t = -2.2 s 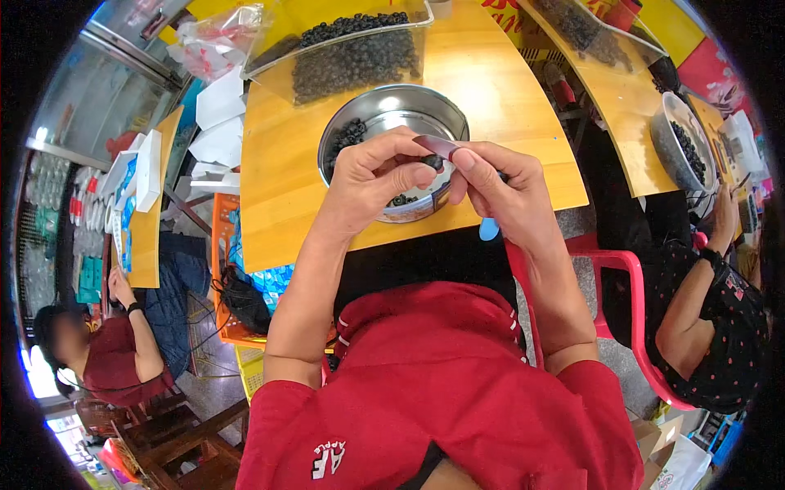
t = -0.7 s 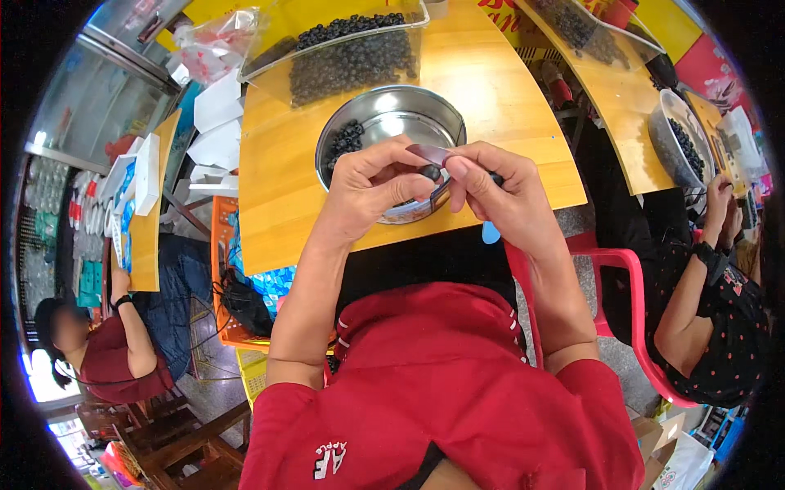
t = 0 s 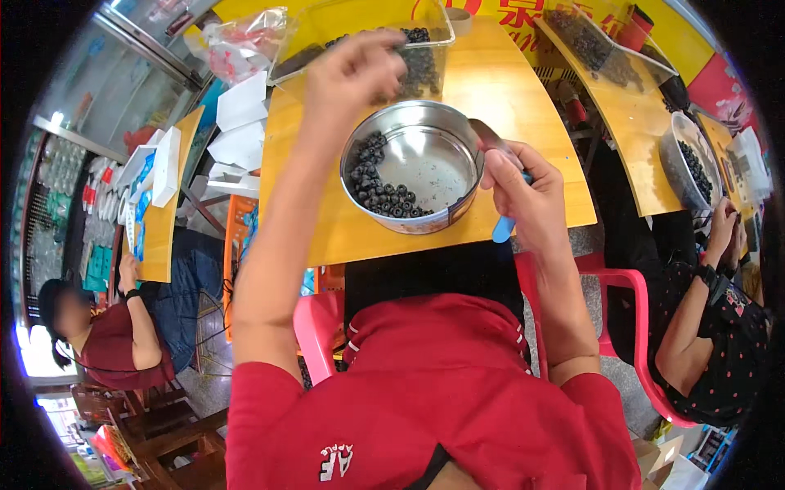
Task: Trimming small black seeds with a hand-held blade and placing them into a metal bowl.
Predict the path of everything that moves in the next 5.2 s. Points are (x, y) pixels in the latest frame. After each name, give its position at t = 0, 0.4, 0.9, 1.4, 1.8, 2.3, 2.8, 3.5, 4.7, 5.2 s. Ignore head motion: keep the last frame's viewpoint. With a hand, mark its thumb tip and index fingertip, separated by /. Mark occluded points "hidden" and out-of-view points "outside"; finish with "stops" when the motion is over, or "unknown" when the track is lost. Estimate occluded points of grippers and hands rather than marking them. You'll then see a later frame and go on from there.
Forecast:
small knife with blue handle: (508, 162) (512, 160) (506, 160) (496, 169) (494, 171) (490, 178) (484, 184) (491, 180) (498, 172) (496, 172)
small black seed: hidden hidden (432, 165) (459, 168) (459, 172) (450, 168) (447, 179) (454, 173) (461, 167) (454, 166)
left hand: (397, 65)/(398, 45) (388, 120)/(391, 109) (425, 179)/(428, 165) (459, 182)/(463, 159) (457, 182)/(459, 161) (446, 172)/(451, 157) (443, 183)/(445, 163) (452, 182)/(454, 163) (462, 182)/(464, 159) (453, 182)/(457, 162)
right hand: (491, 156)/(479, 149) (495, 149)/(481, 146) (485, 152)/(476, 147) (473, 162)/(468, 156) (476, 165)/(466, 156) (477, 171)/(461, 143) (472, 177)/(452, 153) (478, 172)/(458, 151) (475, 166)/(471, 147) (472, 166)/(466, 149)

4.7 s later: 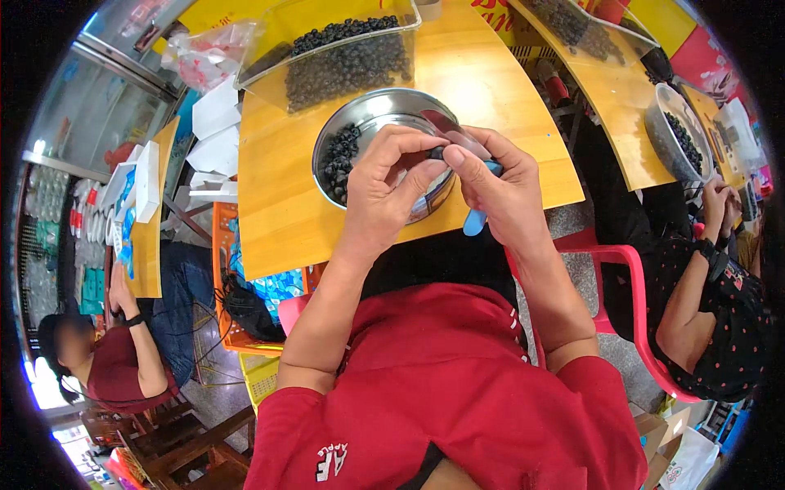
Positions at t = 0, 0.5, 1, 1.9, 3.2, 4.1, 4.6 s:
small knife with blue handle: (477, 156) (476, 156) (480, 151) (471, 155) (494, 135) (480, 148) (480, 153)
left hand: (440, 169)/(440, 145) (431, 169)/(434, 149) (438, 165)/(442, 146) (427, 161)/(429, 141) (369, 92)/(365, 85) (448, 167)/(447, 148) (444, 168)/(446, 148)
right hand: (453, 151)/(448, 132) (449, 151)/(442, 135) (464, 143)/(449, 130) (459, 150)/(440, 131) (489, 125)/(468, 119) (461, 137)/(447, 133) (459, 146)/(446, 135)

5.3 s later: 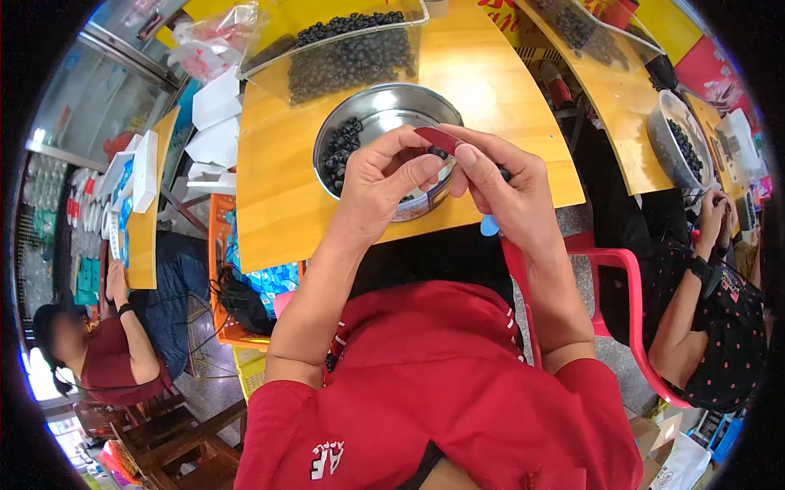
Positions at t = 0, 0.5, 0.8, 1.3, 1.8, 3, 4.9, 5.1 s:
small knife with blue handle: (476, 158) (482, 152) (492, 151) (487, 144) (491, 144) (484, 149) stops
left hand: (434, 161)/(440, 144) (442, 166)/(445, 151) (450, 173)/(454, 150) (356, 29)/(351, 22) (383, 190)/(385, 181) (441, 163)/(442, 136) (440, 164)/(450, 143) (444, 158)/(456, 142)
right hand: (465, 150)/(444, 129) (470, 148)/(451, 138) (469, 146)/(456, 128) (465, 140)/(457, 124) (471, 136)/(461, 122) (462, 143)/(448, 129) (470, 147)/(461, 121) (471, 145)/(455, 128)

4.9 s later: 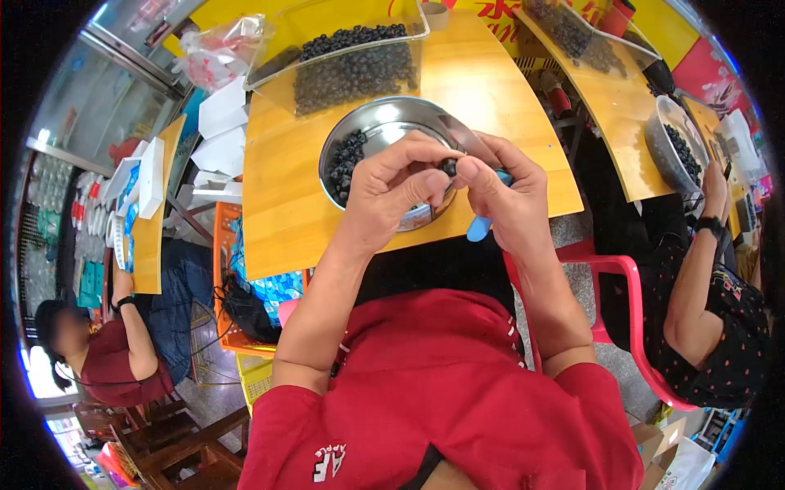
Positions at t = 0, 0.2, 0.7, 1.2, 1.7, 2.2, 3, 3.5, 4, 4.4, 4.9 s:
small knife with blue handle: (491, 165) (488, 161) (495, 144) (489, 150) (486, 154) (489, 154) (477, 164) (483, 163) (484, 160) (474, 166) (477, 165)
left hand: (440, 174)/(450, 154) (444, 168)/(456, 153) (343, 64)/(344, 54) (389, 171)/(390, 165) (445, 171)/(447, 135) (455, 170)/(452, 147) (439, 167)/(440, 152) (439, 172)/(439, 156) (449, 175)/(450, 153) (434, 163)/(441, 151) (431, 169)/(437, 155)
right hand: (469, 158)/(461, 133) (470, 156)/(455, 140) (490, 134)/(469, 129) (479, 140)/(462, 140) (463, 146)/(454, 136) (463, 147)/(456, 133) (467, 156)/(451, 131) (464, 162)/(449, 156) (458, 158)/(454, 142) (462, 161)/(446, 135) (464, 164)/(443, 142)

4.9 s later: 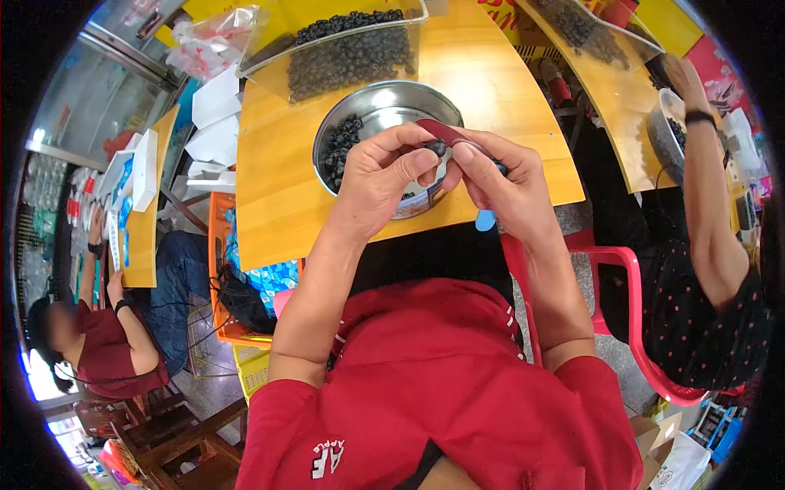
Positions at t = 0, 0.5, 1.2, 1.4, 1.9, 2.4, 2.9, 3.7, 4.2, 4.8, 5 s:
small knife with blue handle: (476, 151) (475, 156) (484, 146) (482, 146) (479, 150) (481, 148) (488, 144) (497, 135) stops
left hand: (428, 154)/(435, 141) (428, 158)/(432, 142) (444, 166)/(449, 143) (437, 162)/(444, 142) (434, 154)/(431, 134) (434, 155)/(433, 134) (445, 155)/(446, 131) (325, 47)/(323, 37) (363, 166)/(366, 155) (374, 146)/(375, 137) (382, 158)/(382, 143)
right hand: (463, 150)/(441, 127) (457, 154)/(436, 130) (460, 147)/(449, 129) (463, 147)/(448, 128) (464, 143)/(449, 134) (465, 139)/(450, 145) (469, 135)/(462, 143) (481, 128)/(467, 129) stops

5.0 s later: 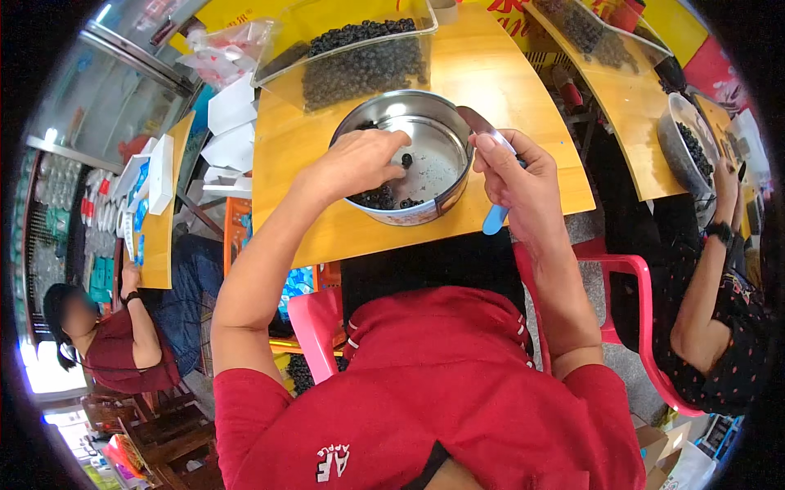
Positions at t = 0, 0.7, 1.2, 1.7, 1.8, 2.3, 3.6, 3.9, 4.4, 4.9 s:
small knife with blue handle: (503, 146) (498, 153) (499, 154) (496, 148) (496, 157) (488, 161) (523, 135) (515, 136) (505, 138) (497, 147)
small black seed: (406, 159) (450, 157) (459, 152) (454, 153) (455, 154) (449, 153) (357, 47) hidden hidden hidden
small black seed: hidden hidden (381, 145) (381, 145) (381, 145) (381, 145) (381, 145) (381, 145) (417, 148) (454, 152)
left hand: (395, 167)/(395, 152) (444, 171)/(452, 149) (459, 166)/(462, 144) (447, 161)/(456, 144) (449, 160)/(457, 145) (445, 160)/(453, 150) (357, 59)/(356, 42) (362, 115)/(364, 106) (383, 147)/(384, 140) (453, 165)/(456, 143)
right hand: (486, 139)/(473, 141) (476, 141)/(468, 141) (475, 142)/(467, 142) (484, 142)/(471, 138) (480, 148)/(467, 132) (476, 156)/(453, 132) (510, 127)/(489, 121) (507, 128)/(483, 123) (497, 133)/(474, 127) (473, 140)/(465, 128)

